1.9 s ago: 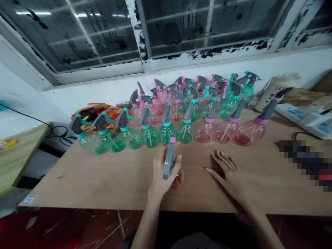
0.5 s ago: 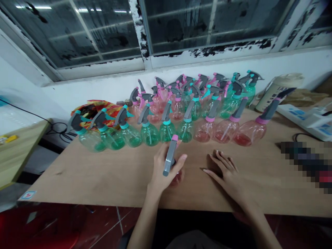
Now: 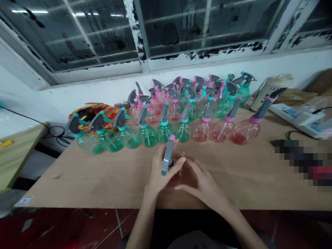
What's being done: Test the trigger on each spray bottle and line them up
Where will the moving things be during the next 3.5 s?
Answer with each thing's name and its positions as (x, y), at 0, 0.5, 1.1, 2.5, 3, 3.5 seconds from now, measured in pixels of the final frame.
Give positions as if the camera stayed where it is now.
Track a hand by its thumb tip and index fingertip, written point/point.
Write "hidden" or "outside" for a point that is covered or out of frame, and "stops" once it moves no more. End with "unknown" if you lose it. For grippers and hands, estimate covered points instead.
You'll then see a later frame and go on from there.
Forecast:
pink spray bottle: (172, 163) (216, 164) (293, 135) (277, 124) stops
right hand: (178, 186)/(181, 157) (205, 180)/(209, 160) (276, 143)/(279, 136) unknown

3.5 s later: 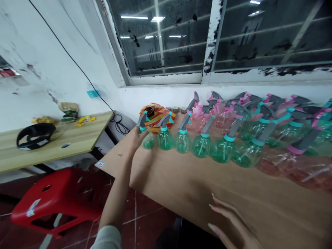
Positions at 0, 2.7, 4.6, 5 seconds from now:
right hand: (216, 226)/(212, 208) (267, 211)/(273, 192) (261, 210)/(264, 189) (262, 211)/(265, 189)

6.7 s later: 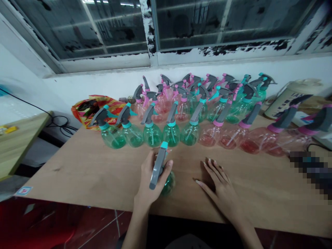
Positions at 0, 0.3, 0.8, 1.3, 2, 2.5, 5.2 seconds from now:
green spray bottle: (163, 174) (165, 173) (165, 172) (166, 172) (166, 173) (165, 173) (89, 137)
left hand: (169, 162)/(168, 153) (169, 159)/(167, 156) (169, 162)/(168, 148) (171, 161)/(169, 149) (175, 164)/(171, 149) (175, 175)/(162, 153) unknown
right hand: (200, 183)/(204, 162) (199, 183)/(204, 163) (199, 183)/(204, 163) (200, 183)/(204, 164) (199, 184)/(204, 164) (200, 184)/(203, 165) (179, 195)/(180, 183)

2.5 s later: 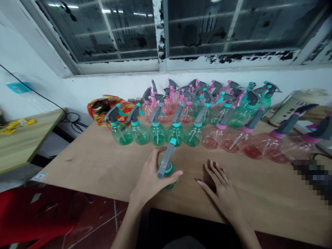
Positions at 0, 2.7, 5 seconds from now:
green spray bottle: (168, 169) (100, 132) (100, 132)
green spray bottle: (120, 131) hidden (167, 166)
right hand: (201, 184)/(205, 165) (180, 191)/(182, 180) (212, 184)/(218, 167)

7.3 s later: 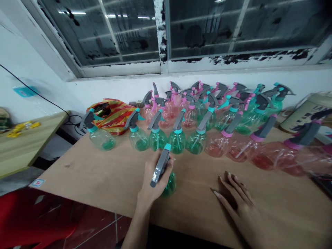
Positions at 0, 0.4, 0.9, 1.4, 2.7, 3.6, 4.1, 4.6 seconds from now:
left hand: (171, 161)/(173, 159) (170, 164)/(172, 149) (172, 162)/(173, 152) (172, 160)/(172, 159) (173, 161)/(173, 157) (173, 163)/(173, 152) (172, 161)/(173, 153) (177, 165)/(174, 153)

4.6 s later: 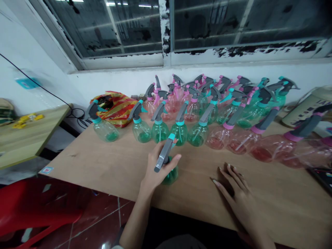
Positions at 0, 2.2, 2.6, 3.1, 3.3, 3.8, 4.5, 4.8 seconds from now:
green spray bottle: (169, 163) (122, 133) (121, 129) stops
green spray bottle: (141, 129) (141, 129) (141, 129) (141, 129) (141, 130) (139, 164) (165, 168) (168, 166)
left hand: (179, 154)/(176, 142) (121, 128)/(116, 123) (115, 131)/(105, 121) (143, 131)/(135, 121) (143, 132)/(136, 123) (144, 169)/(134, 159) (178, 168)/(174, 136) (179, 157)/(184, 144)

